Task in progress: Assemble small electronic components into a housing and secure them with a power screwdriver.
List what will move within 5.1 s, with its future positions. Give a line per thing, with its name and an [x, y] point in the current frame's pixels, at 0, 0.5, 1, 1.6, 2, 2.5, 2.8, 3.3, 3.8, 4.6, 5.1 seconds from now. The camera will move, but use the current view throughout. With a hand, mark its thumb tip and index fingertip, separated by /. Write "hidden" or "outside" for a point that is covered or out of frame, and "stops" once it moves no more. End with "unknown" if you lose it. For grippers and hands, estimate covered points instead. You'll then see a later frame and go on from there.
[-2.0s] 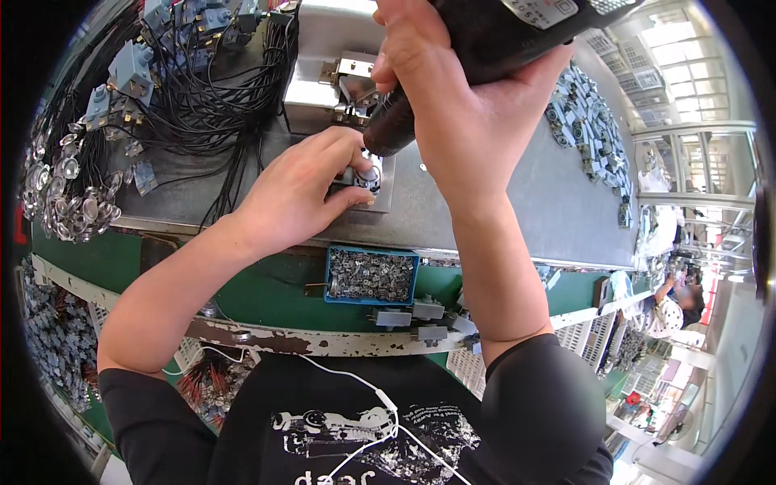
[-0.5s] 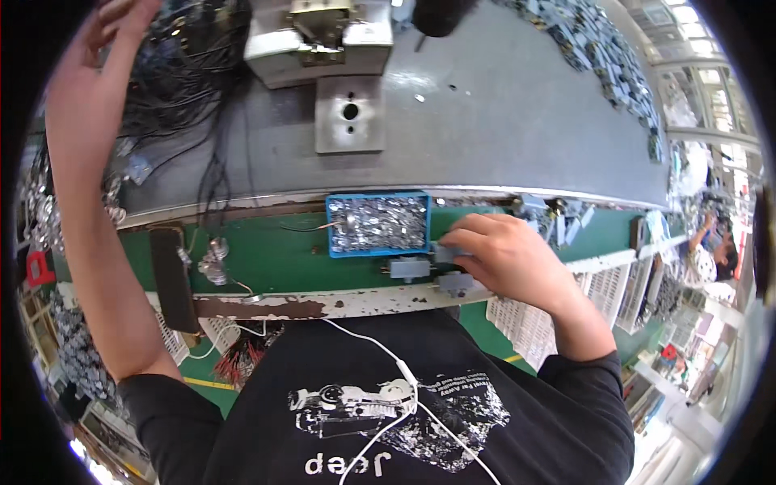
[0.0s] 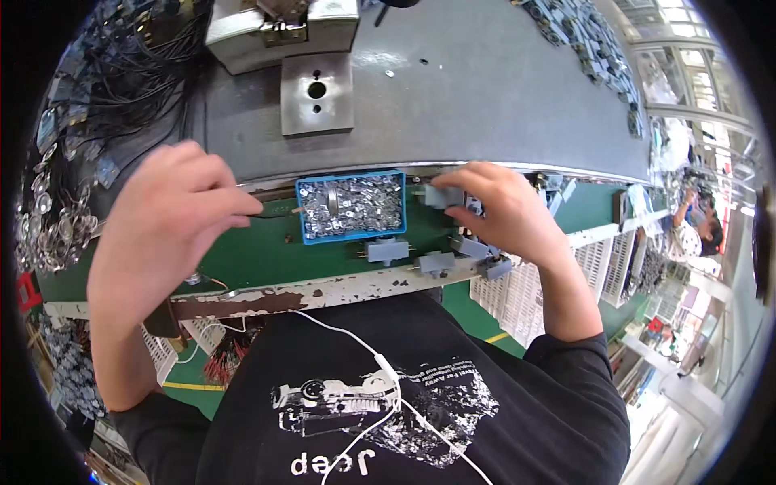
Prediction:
blue-grey switch housing: [443, 195] [403, 105] [329, 88] [324, 104] [325, 96] [319, 91] stops
metal disc with black lead: [332, 202] [368, 180] [383, 178] [384, 177] [385, 177] [394, 149] [399, 133] [372, 116] [378, 148] [331, 170] [329, 108]
left hand: [229, 228]/[237, 213] [268, 218]/[281, 196] [273, 221]/[282, 196] unknown
right hand: [457, 215]/[440, 183] [391, 167]/[386, 45] [321, 132]/[326, 67] [357, 125]/[330, 84] [325, 125]/[319, 80] [367, 205]/[336, 172] [369, 149]/[351, 117] [378, 92]/[350, 79] [355, 181]/[337, 123] [338, 165]/[324, 140] unknown

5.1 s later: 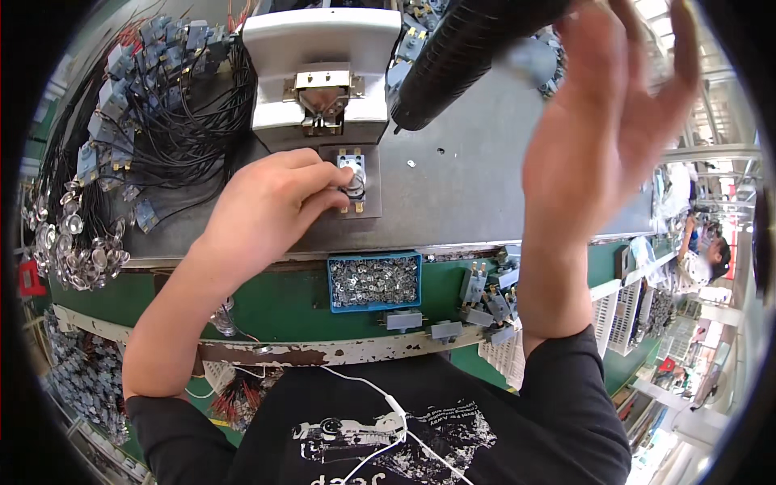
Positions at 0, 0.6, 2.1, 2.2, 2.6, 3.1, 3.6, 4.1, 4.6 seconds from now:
black power screwdriver: [467, 42] [445, 15] [433, 5] [438, 9] [427, 12] [444, 20] [344, 139] [453, 95] outside
left hand: [336, 200]/[343, 178] [336, 196]/[337, 179] [343, 200]/[340, 180] [342, 200]/[339, 180] [341, 202]/[337, 181] [342, 196]/[338, 179] [340, 196]/[338, 176] [367, 296]/[369, 291] [380, 298]/[384, 288]

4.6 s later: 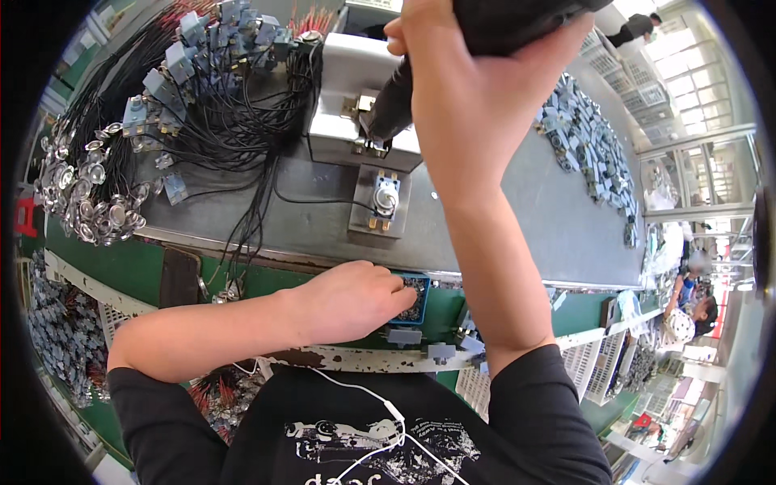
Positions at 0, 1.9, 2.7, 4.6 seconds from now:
black power screwdriver: [479, 24] hidden [499, 99] hidden
left hand: [386, 311]/[391, 303] [376, 219]/[370, 210] [375, 220]/[378, 181] [262, 41]/[273, 27]

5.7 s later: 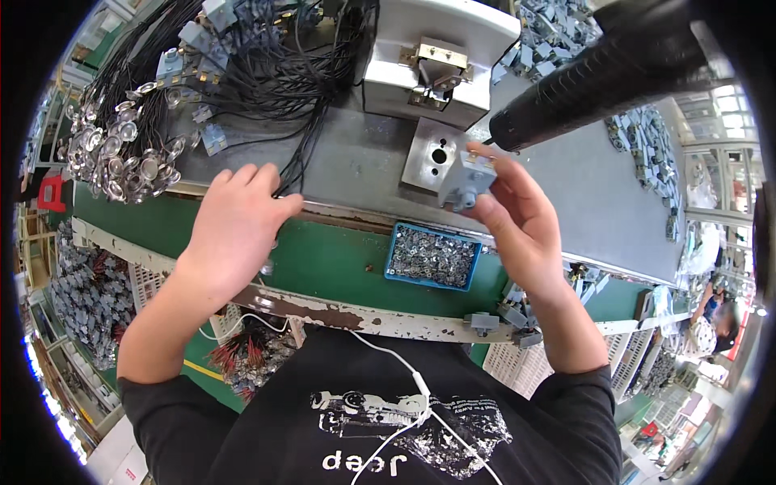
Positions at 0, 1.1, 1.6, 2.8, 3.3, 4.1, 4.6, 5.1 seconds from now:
blue-grey switch housing: [467, 181] [438, 152] stops
metal disc with black lead: hidden hidden [292, 263] [346, 275] [395, 252] [490, 206] [440, 207] [462, 216]
bunch of wired metal discs: hidden [271, 272] [270, 275] [277, 271] [285, 259] stops
left hand: [264, 222]/[284, 209] [276, 220]/[287, 202] [283, 216]/[290, 199] [274, 226]/[285, 202] [323, 140]/[335, 103] [395, 196]/[417, 186] [374, 200]/[392, 193] [385, 198]/[420, 202]
right hand: [468, 203]/[468, 144] [451, 182]/[446, 170] [298, 242]/[301, 249] [324, 192]/[332, 174] [397, 284]/[383, 246] [471, 223]/[461, 183] [439, 204]/[422, 209] [458, 230]/[437, 188]

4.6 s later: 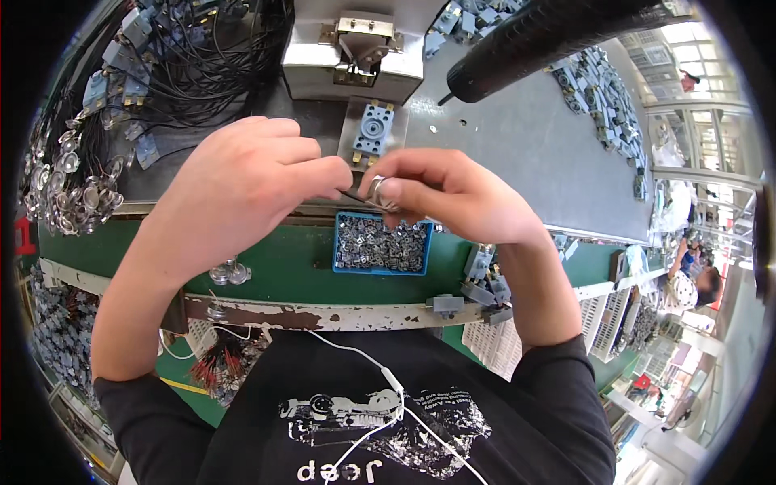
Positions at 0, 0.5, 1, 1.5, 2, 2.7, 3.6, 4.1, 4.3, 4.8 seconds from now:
black power screwdriver: [540, 36] [540, 36] [540, 36] [540, 36] [540, 36] [554, 24] outside outside outside outside
metal disc with black lead: [381, 192] [405, 200] [367, 222] [357, 226] [371, 141] [370, 141] [378, 140] [378, 141] [372, 143] [372, 138]
left hand: [309, 193]/[326, 183] [319, 189]/[355, 190] [326, 252]/[340, 248] [328, 249]/[348, 222] [353, 148]/[361, 129] [355, 149]/[360, 134] [359, 149]/[362, 137] [361, 147]/[365, 136] [355, 150]/[358, 137] [351, 145]/[355, 134]
right hand: [379, 188]/[362, 196] [400, 216]/[374, 171] [365, 243]/[347, 216] [383, 171]/[384, 127] [612, 123]/[662, 67] outside unknown

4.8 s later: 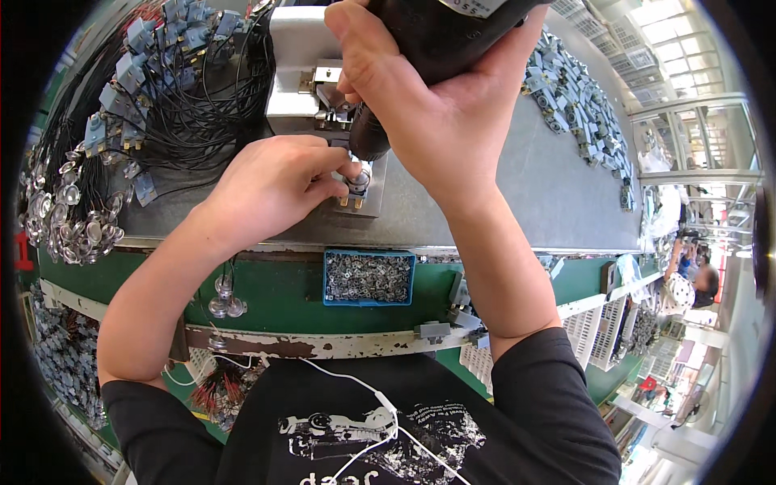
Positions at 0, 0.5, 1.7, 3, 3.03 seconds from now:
black power screwdriver: [436, 36] [459, 100] outside [544, 94] [544, 94]
left hand: [337, 187]/[342, 176] [349, 205]/[364, 184] [369, 299]/[371, 292] [350, 195]/[351, 169] [350, 196]/[352, 169]
right hand: [326, 41]/outside [417, 42]/outside unknown

